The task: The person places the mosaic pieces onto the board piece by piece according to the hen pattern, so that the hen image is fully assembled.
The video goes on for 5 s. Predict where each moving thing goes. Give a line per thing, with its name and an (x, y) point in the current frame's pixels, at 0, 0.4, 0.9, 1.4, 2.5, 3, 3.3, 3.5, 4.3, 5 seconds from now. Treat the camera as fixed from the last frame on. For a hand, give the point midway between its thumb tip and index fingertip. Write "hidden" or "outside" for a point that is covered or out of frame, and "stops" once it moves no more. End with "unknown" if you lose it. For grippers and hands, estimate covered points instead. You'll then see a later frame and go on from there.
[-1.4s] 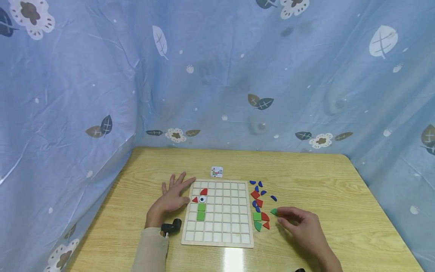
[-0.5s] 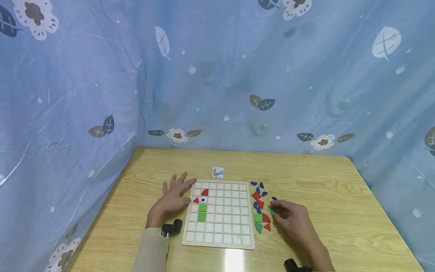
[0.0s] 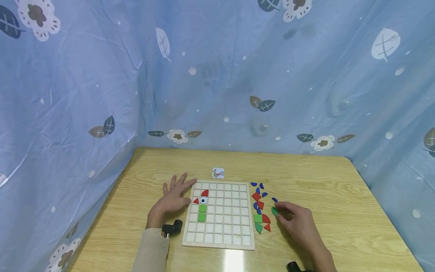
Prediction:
green quarter-circle tile: (275, 212) (273, 211) (245, 213) (217, 221) (201, 225) stops
light green square tile: (258, 218) (258, 218) (258, 218) (258, 218) (258, 218) (258, 218) (258, 218) (261, 218) (270, 216) (272, 216)
right hand: (277, 212) (275, 211) (248, 214) (218, 221) (198, 228) (200, 230) (216, 229) (231, 227) (271, 219) (275, 217)

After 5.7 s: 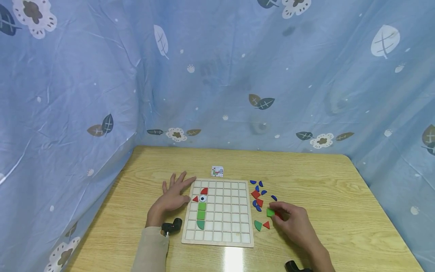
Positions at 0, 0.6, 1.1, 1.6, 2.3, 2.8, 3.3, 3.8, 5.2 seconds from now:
light green square tile: (271, 213) (259, 213) (232, 220) (213, 225) (209, 225) stops
right hand: (272, 213) (261, 213) (234, 221) (214, 226) (209, 226) (231, 226) (260, 225) stops

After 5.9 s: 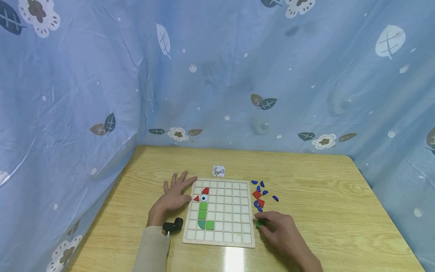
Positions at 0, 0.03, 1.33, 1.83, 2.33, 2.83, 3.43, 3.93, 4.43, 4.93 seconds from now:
green quarter-circle tile: (259, 224) (259, 224) (220, 224) stops
right hand: (258, 225) (258, 225) (216, 227) (217, 224) (225, 223) (264, 220) (282, 223) (289, 222) (284, 213) (282, 214)

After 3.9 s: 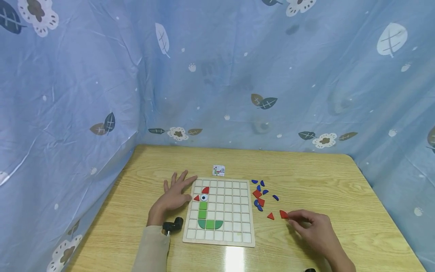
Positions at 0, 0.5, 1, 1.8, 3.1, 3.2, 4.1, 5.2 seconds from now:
red quarter-circle tile: (283, 215) (282, 214) (282, 213) (264, 213) (212, 214) stops
right hand: (290, 221) (284, 213) (282, 213) (265, 214) (209, 215) (209, 215) (223, 213) (259, 200)

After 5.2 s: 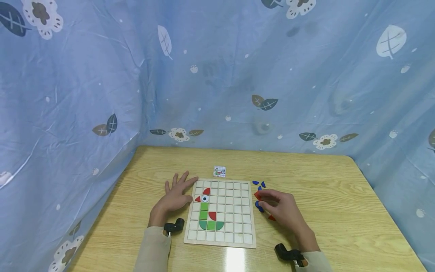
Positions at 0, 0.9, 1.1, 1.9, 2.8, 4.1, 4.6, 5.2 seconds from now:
red square tile: (258, 195) (274, 210) (274, 210) (275, 211) (258, 210) (222, 216) stops
right hand: (260, 200) (281, 210) (277, 209) (278, 211) (261, 211) (222, 216) stops

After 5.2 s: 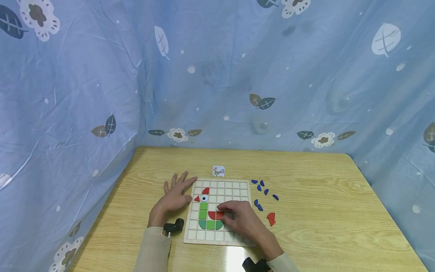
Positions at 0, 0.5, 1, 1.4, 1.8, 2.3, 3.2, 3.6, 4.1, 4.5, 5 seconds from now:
red square tile: (271, 217) (273, 217) (276, 216) (293, 217) (295, 218) (288, 216) (283, 221) (282, 220) (262, 213) (242, 214) (230, 214)
right hand: (220, 215) (243, 212) (272, 217) (288, 216) (296, 218) (287, 217) (281, 222) (278, 221) (259, 215) (238, 216) (226, 217)

